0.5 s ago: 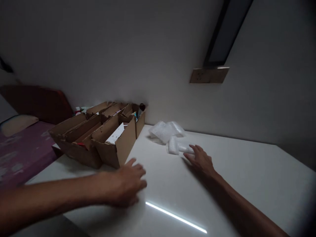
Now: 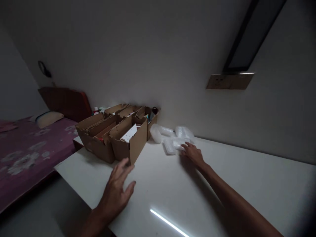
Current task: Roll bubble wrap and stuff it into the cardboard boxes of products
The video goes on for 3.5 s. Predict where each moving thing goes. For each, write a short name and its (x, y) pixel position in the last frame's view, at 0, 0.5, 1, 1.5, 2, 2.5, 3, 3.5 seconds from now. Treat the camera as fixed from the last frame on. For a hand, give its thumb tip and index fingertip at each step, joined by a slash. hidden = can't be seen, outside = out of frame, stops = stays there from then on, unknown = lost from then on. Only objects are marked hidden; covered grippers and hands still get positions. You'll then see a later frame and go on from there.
cardboard box with white product carton: (130, 140) (129, 140) (152, 188) (142, 187) (145, 186) stops
left hand: (132, 180)/(137, 167) (131, 143)/(134, 135) (124, 205)/(134, 195) (130, 207)/(113, 179) unknown
right hand: (182, 150)/(180, 146) (181, 192)/(183, 176) (222, 218)/(224, 201) (185, 167)/(183, 162) (213, 171)/(204, 169) (287, 192)/(266, 189) (291, 193)/(270, 191) (248, 205)/(239, 199)

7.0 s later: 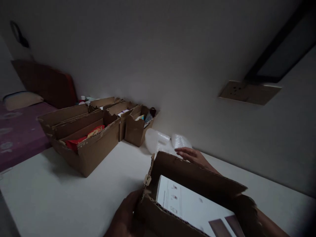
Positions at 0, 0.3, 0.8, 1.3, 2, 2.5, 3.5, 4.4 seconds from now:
cardboard box with white product carton: (195, 201) (196, 191) (190, 196) (196, 221) (193, 198) (196, 200) stops
long bubble wrap sheet: (152, 140) (152, 140) (182, 184) outside outside outside outside outside
left hand: (146, 219)/(147, 188) (147, 222)/(147, 189) (142, 217)/(146, 192) (139, 218)/(142, 195) (148, 198)/(145, 180) outside outside outside
right hand: (178, 153)/(174, 151) (156, 146)/(154, 135) unknown

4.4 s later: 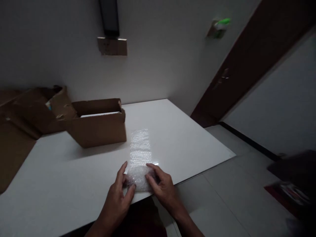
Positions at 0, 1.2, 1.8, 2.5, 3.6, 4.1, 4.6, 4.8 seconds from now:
cardboard box with white product carton: (96, 124) (96, 124) (96, 124) (96, 124) (99, 124) (107, 169) (102, 171) (102, 171)
long bubble wrap sheet: (140, 161) (135, 159) (135, 167) (134, 163) (150, 165) (129, 155) (99, 140) (102, 144)
left hand: (132, 181)/(126, 161) (128, 173)/(131, 165) (125, 175)/(128, 169) (123, 170)/(118, 157) (85, 127)/(90, 126) (53, 189)/(58, 182) (55, 193)/(61, 190) (55, 193)/(61, 188)
right hand: (147, 174)/(145, 165) (145, 181)/(142, 170) (143, 185)/(139, 172) (142, 174)/(138, 166) (150, 168)/(150, 164) unknown

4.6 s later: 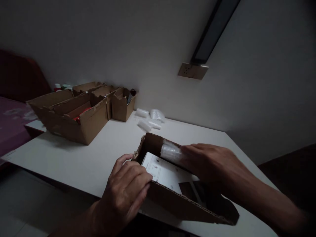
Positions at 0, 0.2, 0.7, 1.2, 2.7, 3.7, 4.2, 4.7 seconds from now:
cardboard box with white product carton: (178, 184) (178, 183) (175, 182) (176, 179) (171, 159) (249, 136) (249, 131) (241, 129)
long bubble wrap sheet: (172, 152) (165, 154) (166, 156) (175, 159) (175, 159) hidden hidden hidden
left hand: (145, 179)/(152, 181) (145, 179)/(153, 179) (144, 176)/(152, 175) (130, 175)/(122, 155) (145, 166)/(144, 157) (173, 182)/(182, 176) (172, 184)/(181, 177) (181, 183)/(181, 173)
right hand: (181, 156)/(186, 159) (182, 158)/(181, 165) (186, 163)/(183, 168) (236, 186)/(231, 175) unknown

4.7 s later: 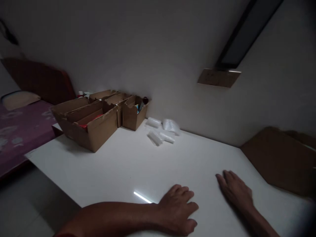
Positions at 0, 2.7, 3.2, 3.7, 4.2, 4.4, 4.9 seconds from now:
cardboard box with snack bags: (135, 113) hidden (147, 154) (161, 146) (162, 146) (163, 146) (170, 153)
curled bubble wrap sheet: (155, 138) (202, 163) (207, 169) (205, 165) (220, 197) (220, 197) (207, 202)
right hand: (218, 175)/(219, 176) (219, 160)/(215, 158) (177, 184)/(173, 162) (197, 180)/(194, 173) (204, 188)/(198, 185) (185, 163)/(186, 151) (186, 181)/(188, 168)

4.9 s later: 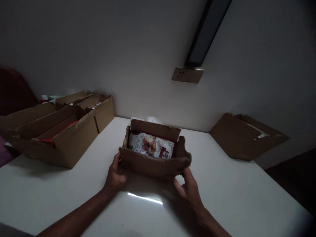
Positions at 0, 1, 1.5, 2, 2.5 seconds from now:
cardboard box with snack bags: (154, 151) (147, 145) stops
curled bubble wrap sheet: (191, 197) (177, 207) outside (172, 236) outside
left hand: (128, 164)/(124, 152) (144, 234)/(149, 205) outside/(159, 206) (155, 229)/(154, 194) outside/(163, 219)
right hand: (171, 174)/(172, 161) (183, 219)/(180, 226) (174, 216)/(166, 195) outside outside/(180, 236)

